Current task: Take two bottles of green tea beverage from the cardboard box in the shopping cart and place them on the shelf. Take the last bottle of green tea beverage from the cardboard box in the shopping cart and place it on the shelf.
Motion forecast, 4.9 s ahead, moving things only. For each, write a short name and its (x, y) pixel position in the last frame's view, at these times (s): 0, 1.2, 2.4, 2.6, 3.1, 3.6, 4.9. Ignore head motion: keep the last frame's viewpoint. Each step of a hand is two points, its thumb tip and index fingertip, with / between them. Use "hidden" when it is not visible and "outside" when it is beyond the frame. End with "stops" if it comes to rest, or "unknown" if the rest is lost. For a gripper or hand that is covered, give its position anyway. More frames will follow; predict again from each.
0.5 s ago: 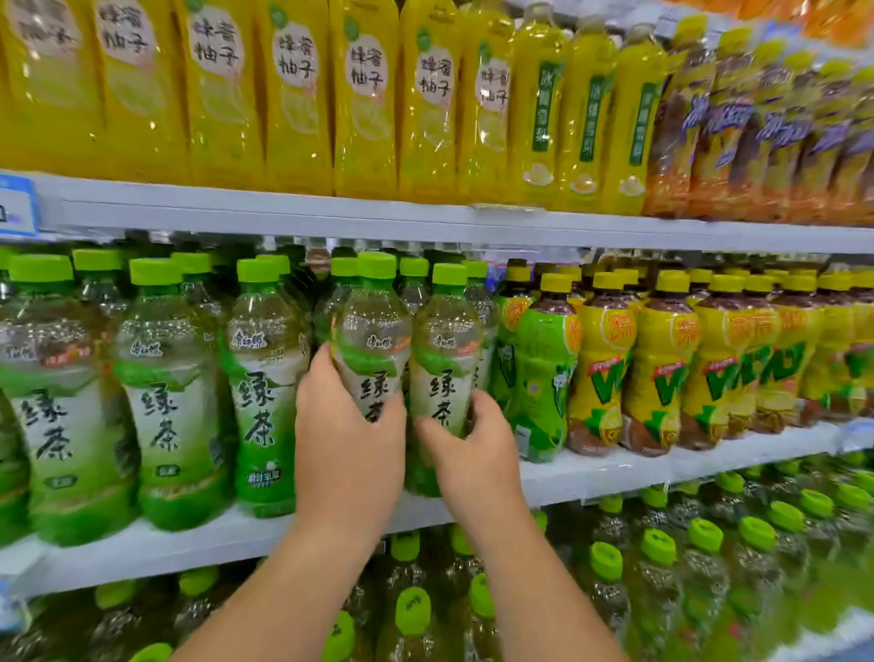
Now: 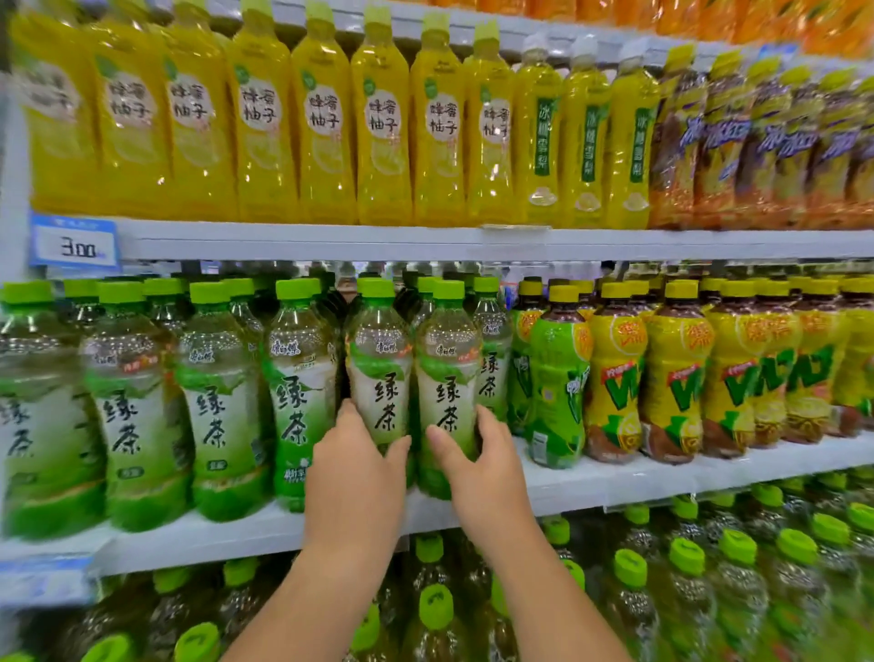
left hand: (404, 428)/(364, 403) (400, 428)/(342, 371) (375, 456)/(368, 445) (378, 461)/(347, 427) (522, 579)/(498, 556) unknown
right hand: (429, 425)/(463, 397) (429, 430)/(457, 399) (430, 428)/(464, 411) (445, 457)/(481, 441) (630, 571)/(629, 570) unknown

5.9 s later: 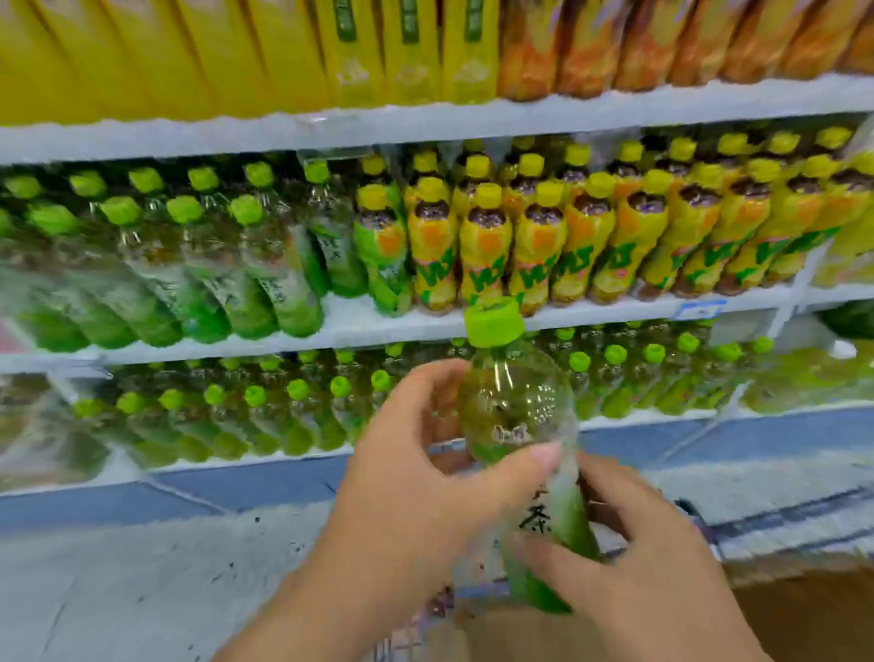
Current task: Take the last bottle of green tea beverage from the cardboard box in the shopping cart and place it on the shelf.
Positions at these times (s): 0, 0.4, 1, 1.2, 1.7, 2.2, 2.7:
green tea bottle with green cap: (526, 457) (317, 275) (326, 265) (329, 260) (322, 250) stops
left hand: (565, 476)/(503, 383) (332, 277)/(312, 228) (331, 276)/(297, 215) (328, 270)/(294, 215) (314, 244)/(289, 211) (321, 245)/(294, 225) (318, 241)/(293, 223)
right hand: (496, 567)/(514, 483) (316, 333)/(323, 302) (332, 298)/(332, 296) (330, 295)/(335, 300) (330, 309)/(352, 307) (332, 305)/(353, 296) (335, 307)/(355, 286)

